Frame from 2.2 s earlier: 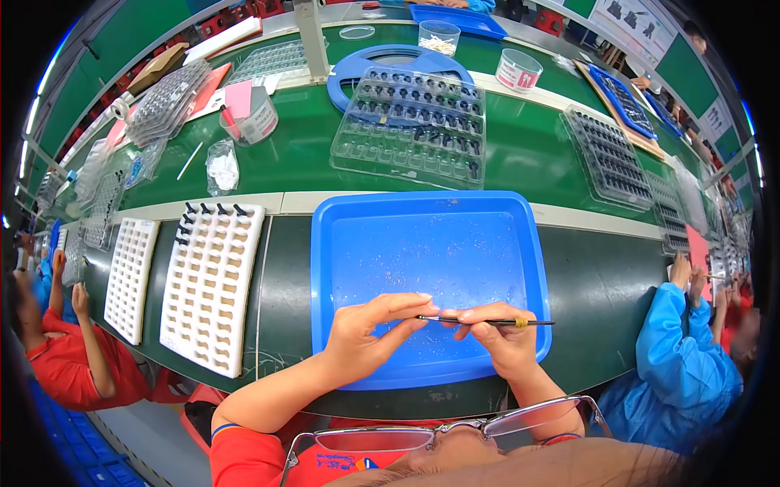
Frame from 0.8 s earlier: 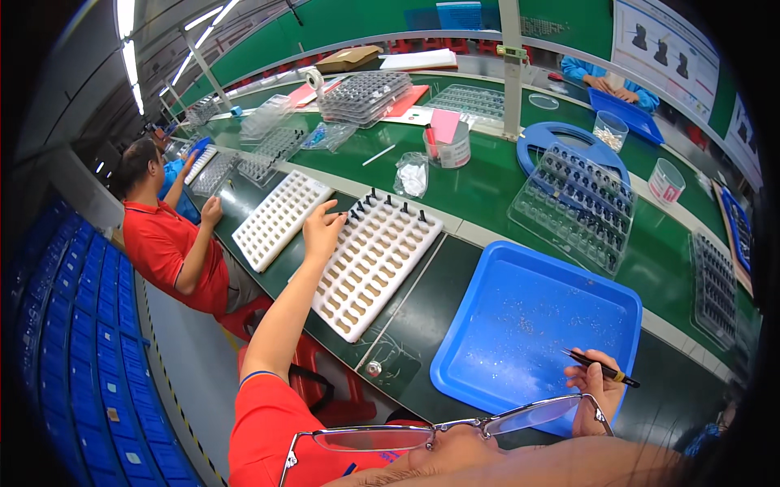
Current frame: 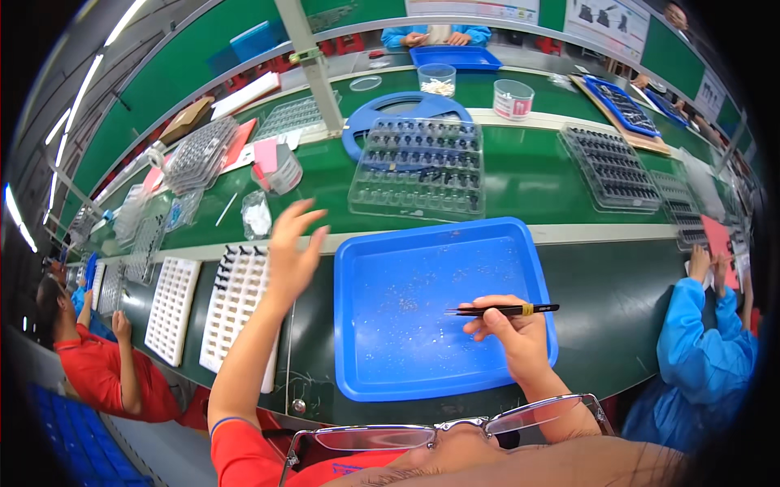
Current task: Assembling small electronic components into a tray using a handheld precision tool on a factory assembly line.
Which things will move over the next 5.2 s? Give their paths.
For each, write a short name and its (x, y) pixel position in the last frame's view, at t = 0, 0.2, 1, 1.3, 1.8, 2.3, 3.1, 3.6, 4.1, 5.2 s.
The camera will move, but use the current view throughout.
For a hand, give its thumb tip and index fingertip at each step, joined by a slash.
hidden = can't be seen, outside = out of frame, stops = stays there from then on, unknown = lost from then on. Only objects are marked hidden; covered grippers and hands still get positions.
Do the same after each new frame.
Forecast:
black tweezers with yellow band: (503, 310) (500, 305) (496, 307) (498, 302) (499, 306) (474, 335) (476, 339) (470, 336) (479, 325) (474, 330)
small black plastic component: hidden hidden hidden hidden hidden (402, 310) (408, 318) (411, 322) (410, 326) (414, 330)
left hand: (322, 233)/(319, 214) (421, 198)/(427, 187) (454, 203)/(465, 198) (450, 201)/(466, 196) (472, 204)/(475, 198) (402, 285)/(400, 293) (408, 325)/(415, 313) (411, 328)/(416, 318) (410, 333)/(414, 321) (413, 336)/(412, 316)
right hand: (486, 313)/(475, 303) (480, 309)/(469, 297) (476, 309)/(465, 298) (479, 304)/(468, 298) (479, 310)/(470, 302) (452, 345)/(448, 337) (454, 346)/(448, 338) (448, 344)/(444, 334) (446, 336)/(439, 330) (452, 335)/(445, 329)

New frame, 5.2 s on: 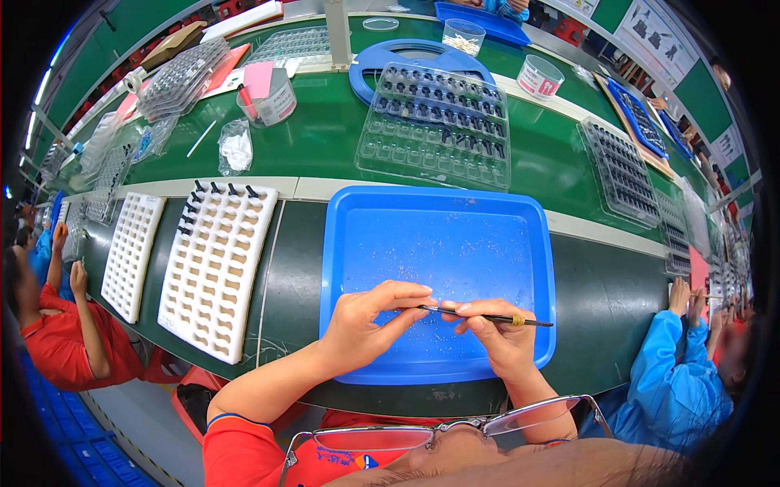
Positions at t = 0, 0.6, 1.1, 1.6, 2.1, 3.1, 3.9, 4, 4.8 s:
left hand: (420, 314)/(424, 291) (418, 319)/(425, 310) (416, 310)/(418, 289) stops

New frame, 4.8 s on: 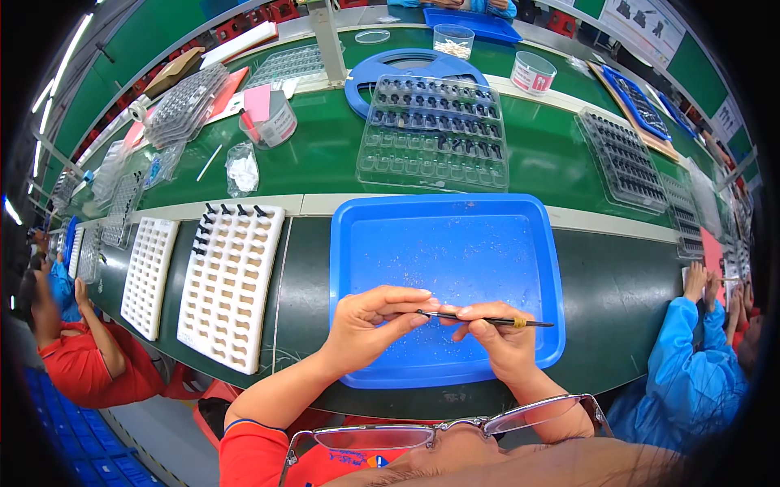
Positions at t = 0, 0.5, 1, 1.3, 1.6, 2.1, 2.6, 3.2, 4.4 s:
black tweezers with yellow band: (492, 320) (495, 321) (495, 322) (495, 322) (493, 324) (494, 312) (506, 304) stops
small black plastic component: (422, 312) (425, 314) (424, 314) (424, 314) (424, 316) (411, 306) (183, 260) (193, 264) hidden
left hand: (419, 320)/(427, 294) (420, 321)/(426, 298) (421, 322)/(427, 299) (422, 322)/(430, 297) (418, 323)/(427, 302) (408, 312)/(413, 283) (193, 253)/(180, 238) (198, 262)/(180, 245) (437, 147)/(445, 145)
right hand: (470, 327)/(459, 313) (476, 325)/(464, 316) (475, 325)/(464, 317) (475, 325)/(464, 318) (473, 328)/(462, 321) (481, 314)/(470, 301) (496, 307)/(485, 292) (492, 305)/(482, 292) (478, 310)/(466, 299)

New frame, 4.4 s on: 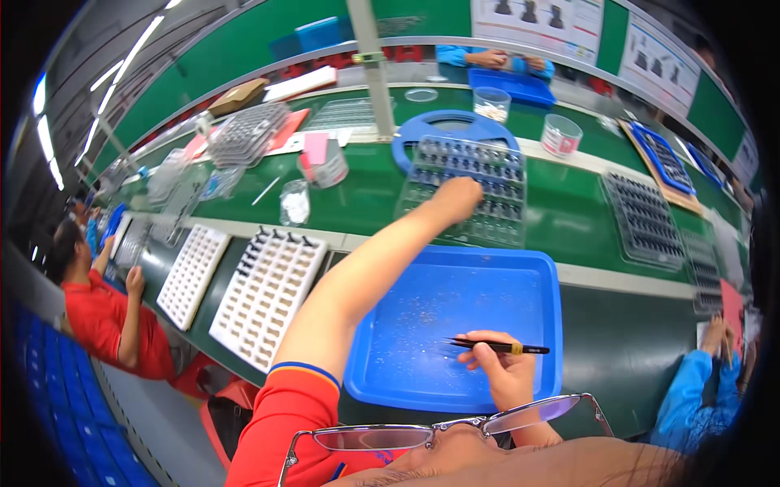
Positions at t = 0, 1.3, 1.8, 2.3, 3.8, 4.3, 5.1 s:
small black plastic component: hidden (476, 231) (422, 336) (423, 337) (424, 346) stops
left hand: (464, 205)/(471, 204) (470, 236)/(463, 234) (429, 344)/(427, 326) (423, 345)/(428, 340) (424, 354)/(431, 344) stops

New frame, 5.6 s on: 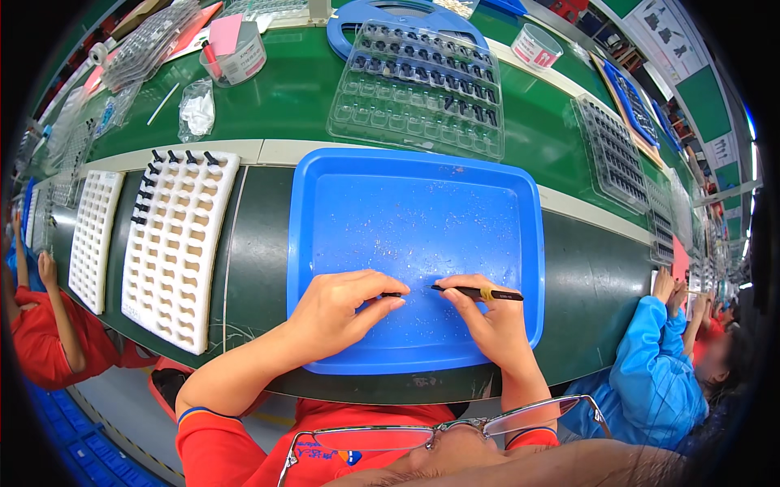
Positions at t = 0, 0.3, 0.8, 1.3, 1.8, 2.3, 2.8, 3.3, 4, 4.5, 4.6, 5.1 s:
black tweezers with yellow band: (477, 292) (476, 292) (466, 294) (482, 306) (478, 306) (484, 308) (476, 293) (473, 296) (467, 298) (481, 304) stops
small black plastic component: (392, 295) (392, 295) (393, 292) (399, 299) (400, 298) (408, 300) (396, 294) stops
left hand: (395, 304)/(402, 291) (397, 304)/(402, 292) (392, 301)/(403, 283) (396, 305)/(413, 269) (396, 304)/(409, 269) (395, 305)/(403, 297) (394, 302)/(398, 281) (396, 302)/(400, 277) stops
right hand: (448, 294)/(445, 283) (449, 294)/(445, 283) (443, 294)/(440, 284) (459, 309)/(446, 299) (453, 311)/(439, 298) (463, 313)/(451, 297) (449, 297)/(445, 287) (448, 300)/(439, 288) (441, 300)/(437, 287) (458, 309)/(445, 296) (455, 308)/(443, 295) (450, 314)/(436, 296)

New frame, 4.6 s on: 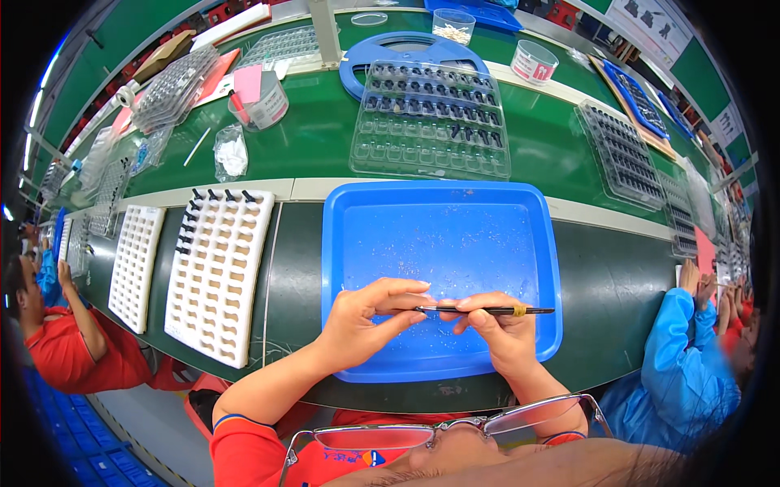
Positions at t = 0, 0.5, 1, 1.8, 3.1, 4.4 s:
black tweezers with yellow band: (492, 310) (489, 313) (505, 300) (485, 301) (489, 308) (501, 307)
right hand: (470, 315)/(458, 304) (465, 321)/(452, 306) (481, 304)/(470, 293) (462, 304)/(456, 295) (468, 314)/(456, 303) (482, 312)/(468, 295)

